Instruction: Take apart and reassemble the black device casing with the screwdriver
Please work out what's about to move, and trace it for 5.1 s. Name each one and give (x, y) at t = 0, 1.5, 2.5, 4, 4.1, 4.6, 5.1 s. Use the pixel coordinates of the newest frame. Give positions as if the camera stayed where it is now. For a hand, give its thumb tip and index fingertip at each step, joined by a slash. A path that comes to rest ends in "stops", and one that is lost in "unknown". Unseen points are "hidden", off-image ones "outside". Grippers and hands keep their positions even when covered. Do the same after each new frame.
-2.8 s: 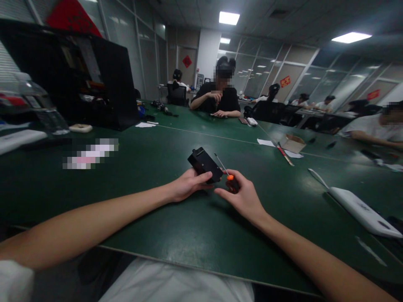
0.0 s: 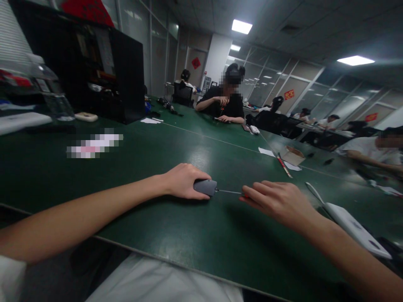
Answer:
black device casing with green circuit board: (203, 189) (200, 188) (202, 188) (207, 202) (206, 200) (204, 196) (206, 194)
orange and black screwdriver: (244, 195) (235, 193) (230, 189) (221, 194) (220, 192) (218, 188) (219, 188)
left hand: (208, 198)/(211, 183) (208, 197)/(209, 182) (209, 201)/(212, 186) (209, 220)/(215, 194) (208, 217)/(211, 192) (204, 205)/(208, 185) (203, 201)/(210, 180)
right hand: (245, 197)/(245, 192) (237, 194)/(234, 194) (227, 191)/(224, 190) (216, 194)/(212, 199) (217, 194)/(214, 193) (223, 191)/(215, 187) (219, 190)/(216, 188)

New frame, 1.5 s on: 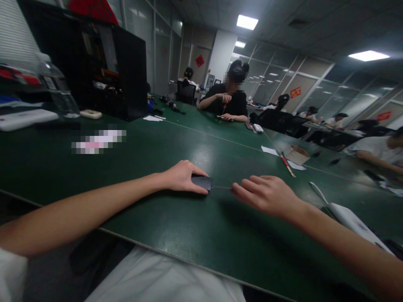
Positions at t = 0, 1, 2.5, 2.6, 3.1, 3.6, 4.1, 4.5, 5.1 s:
black device casing with green circuit board: (201, 185) (202, 185) (207, 199) (206, 197) (205, 193) (206, 191) (205, 189) (206, 192) (201, 187)
black casing cover plate: hidden hidden (207, 194) (207, 193) (206, 189) (206, 187) (205, 185) (207, 186) (196, 154)
orange and black screwdriver: (234, 190) (232, 185) (220, 190) (219, 188) (218, 184) (220, 184) (217, 184) (221, 186) (229, 182)
left hand: (208, 194)/(209, 179) (209, 197)/(212, 183) (208, 216)/(215, 191) (207, 213)/(211, 189) (204, 201)/(209, 182) (203, 198)/(211, 177) (204, 195)/(206, 180) (205, 193)/(207, 179) (191, 146)/(199, 157)
right hand: (237, 191)/(234, 191) (226, 188)/(225, 187) (216, 191)/(212, 195) (217, 191)/(214, 190) (223, 188)/(215, 184) (219, 187)/(216, 185) (218, 188)/(213, 185) (219, 189)/(216, 187) (227, 185)/(229, 185)

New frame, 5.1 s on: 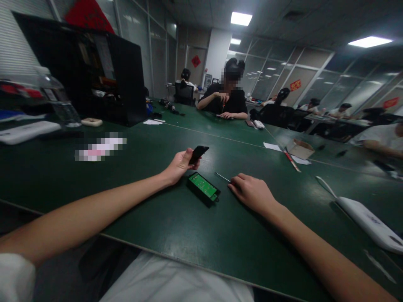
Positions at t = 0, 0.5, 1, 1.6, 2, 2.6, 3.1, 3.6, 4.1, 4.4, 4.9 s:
black device casing with green circuit board: (204, 189) (204, 189) (206, 187) (236, 185) (226, 183) (227, 176) (227, 178) (225, 178) stops
black casing cover plate: (197, 155) (189, 155) (190, 159) (200, 170) (207, 174) (209, 173) (212, 175) (213, 177) (214, 179) (213, 179) hidden
orange and black screwdriver: (232, 182) (252, 192) stops
left hand: (191, 147)/(200, 159) (183, 144)/(197, 146) (189, 148)/(200, 149) (199, 160)/(210, 163) (210, 168)/(216, 166) (210, 167)/(213, 163) (215, 170)/(215, 164) (217, 172)/(216, 164) (220, 174)/(217, 165) (221, 175)/(219, 164) (220, 180)/(220, 162)
right hand: (230, 185)/(232, 184) (212, 206)/(216, 177) (217, 186)/(218, 172) (233, 167)/(223, 169) (232, 164)/(219, 171) (232, 166)/(226, 165) (232, 167)/(227, 163) (227, 168)/(228, 161) (223, 171)/(229, 161) (222, 171)/(226, 160) (226, 169)/(223, 165)

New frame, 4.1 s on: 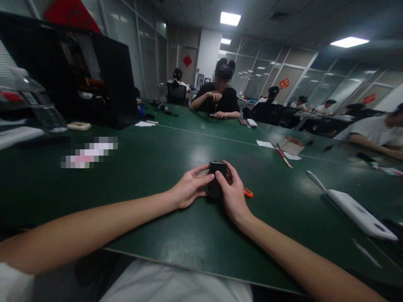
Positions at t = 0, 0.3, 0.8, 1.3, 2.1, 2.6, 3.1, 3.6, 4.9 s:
black device casing with green circuit board: (218, 180) (217, 180) (218, 180) (225, 177) (216, 185) (212, 193) (210, 196) (209, 198) (191, 162)
orange and black screwdriver: (246, 191) (246, 191) (246, 191) (246, 191) (246, 191) (246, 191) (246, 191) (246, 191) (225, 175)
left hand: (215, 175)/(212, 165) (216, 175)/(213, 164) (215, 181)/(215, 162) (221, 193)/(221, 177) (215, 182)/(224, 186) (216, 188)/(221, 191) (218, 187)/(219, 196) (222, 189)/(220, 198) (197, 155)/(198, 161)
right hand: (218, 171)/(223, 161) (216, 171)/(220, 160) (221, 169)/(218, 166) (232, 165)/(223, 162) (222, 173)/(210, 171) (216, 182)/(205, 174) (217, 178)/(206, 173) (216, 176)/(206, 173) (225, 178)/(228, 180)

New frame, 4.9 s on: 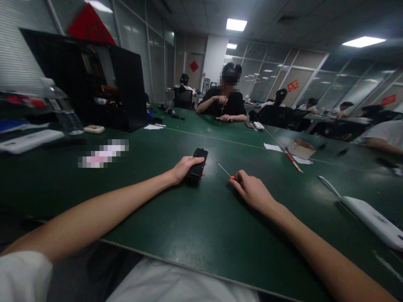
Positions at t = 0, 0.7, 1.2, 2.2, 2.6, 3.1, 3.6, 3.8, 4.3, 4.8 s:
orange and black screwdriver: (232, 178) (224, 180) (223, 184) stops
left hand: (204, 157)/(205, 164) (203, 158)/(201, 161) (205, 161)/(201, 163) (206, 163)/(202, 164) stops
right hand: (232, 181)/(235, 183) (225, 182)/(221, 181) (223, 186)/(222, 184) (224, 186)/(223, 183) stops

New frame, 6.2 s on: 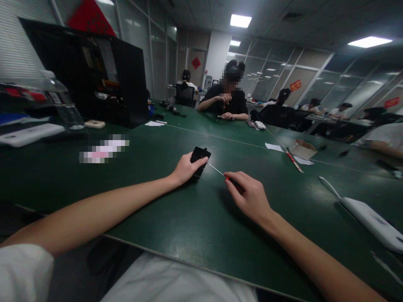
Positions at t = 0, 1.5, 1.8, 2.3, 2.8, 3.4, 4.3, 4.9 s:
black device casing with green circuit board: (200, 162) (204, 162) (204, 162) (204, 163) (204, 163) (204, 173) (207, 192) (218, 167)
orange and black screwdriver: (227, 176) (228, 177) (228, 179) (228, 179) (226, 179) (223, 179) (228, 181) (240, 178)
left hand: (208, 158)/(204, 162) (210, 164)/(207, 156) (209, 164)/(206, 160) (209, 165)/(206, 161) (209, 166)/(207, 160) (209, 157)/(209, 166) (222, 171)/(224, 188) (204, 149)/(216, 161)
right hand: (228, 182)/(222, 176) (227, 180)/(223, 175) (225, 182)/(222, 176) (226, 182)/(222, 176) (226, 183)/(221, 178) (224, 185)/(217, 179) (221, 182)/(217, 179) (231, 173)/(228, 174)

